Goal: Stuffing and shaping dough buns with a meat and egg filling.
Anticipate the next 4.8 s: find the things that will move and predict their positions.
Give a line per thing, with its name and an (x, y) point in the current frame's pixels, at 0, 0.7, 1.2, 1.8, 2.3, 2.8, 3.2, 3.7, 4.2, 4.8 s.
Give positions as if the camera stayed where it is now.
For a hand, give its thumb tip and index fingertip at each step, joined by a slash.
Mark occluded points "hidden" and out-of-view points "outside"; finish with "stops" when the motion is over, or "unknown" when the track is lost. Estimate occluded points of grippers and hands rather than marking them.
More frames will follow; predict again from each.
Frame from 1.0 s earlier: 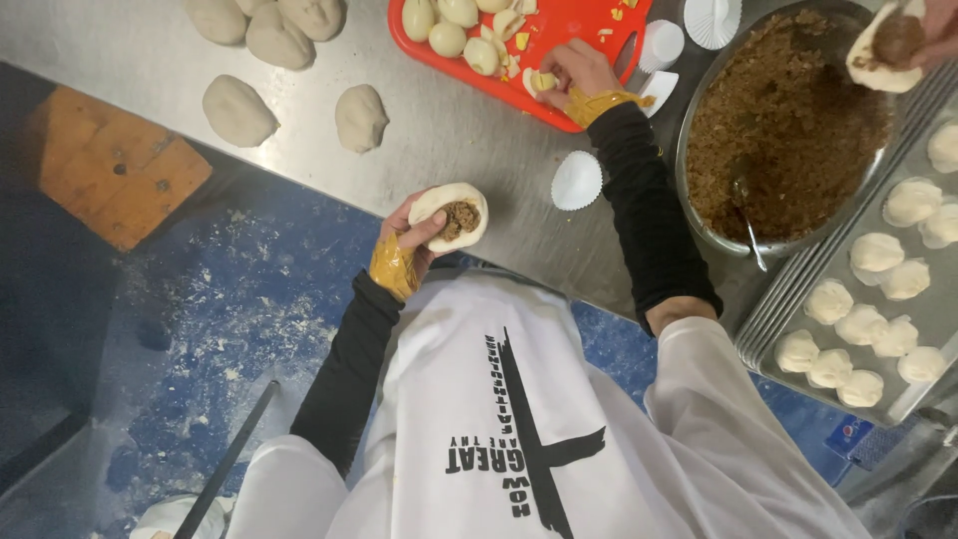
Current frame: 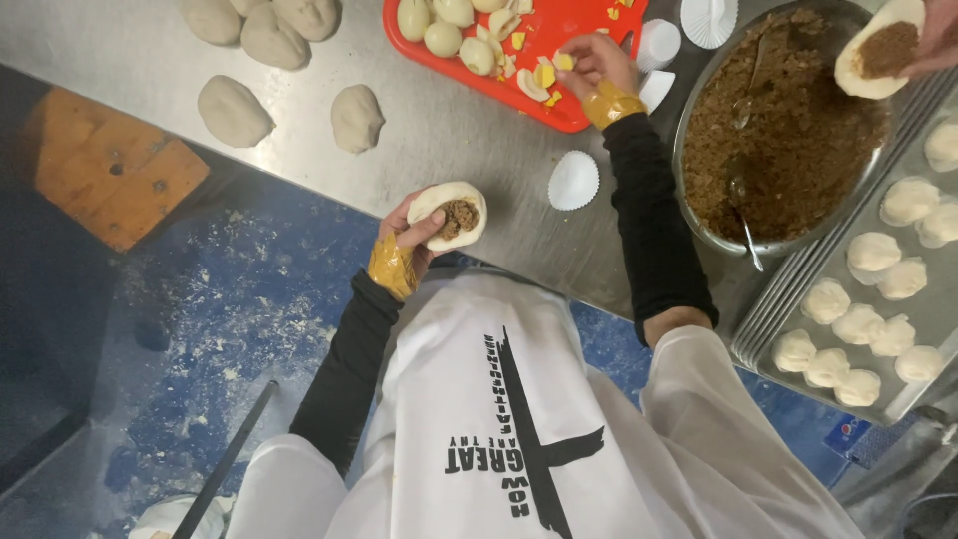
dough bun with meat filling: (448, 216) (477, 186) (485, 186) (474, 181) (478, 172) (493, 195) (503, 204) (511, 212) (512, 219) (516, 228)
boiled egg piece with yolk: (563, 61) (529, 101) (489, 188) (468, 182) (470, 176) (489, 197) (495, 205) (501, 215) (495, 219) hidden
white boiled egg piece: hidden (559, 63) (559, 63) (557, 58) (527, 127) (505, 201) (512, 209) (523, 213) hidden hidden
left hand: (439, 213)/(446, 191) (451, 170)/(472, 161) (476, 180)/(486, 160) (465, 189)/(471, 156) (470, 181)/(474, 149) (493, 204)/(498, 165) (499, 205)/(508, 176) (522, 222)/(518, 186) (519, 228)/(517, 192) (517, 237)/(531, 199)
right hand: (560, 76)/(566, 53) (538, 112)/(542, 90) (500, 184)/(488, 168) (559, 65)/(566, 49) (533, 127)/(541, 110) (516, 197)/(513, 184) (545, 216)/(543, 195) (538, 231)/(546, 208) (538, 234)/(547, 211) (533, 231)/(535, 213)

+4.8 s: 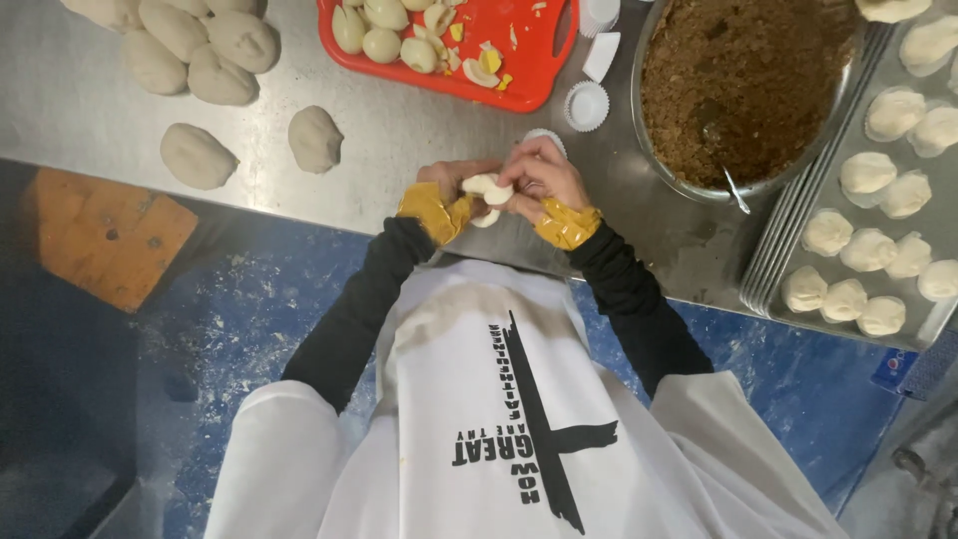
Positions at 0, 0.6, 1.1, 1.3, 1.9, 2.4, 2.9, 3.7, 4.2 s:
dough bun with meat filling: (486, 196) (482, 172) (487, 177) (488, 176) (490, 154) (485, 172) (500, 160) (503, 203) (549, 237)
left hand: (490, 206)/(497, 166) (479, 171)/(475, 133) (488, 179)/(486, 148) (486, 185)/(490, 149) (489, 164)/(481, 123) (478, 174)/(495, 143) (450, 120)/(495, 116) (485, 134)/(528, 193) (534, 169)/(559, 207)
right hand: (504, 196)/(501, 178) (510, 186)/(517, 172) (508, 190)/(513, 168) (506, 191)/(513, 158) (512, 177)/(526, 151) (505, 187)/(510, 161) (517, 175)/(526, 162) (517, 215)/(525, 203) (565, 243)/(571, 234)

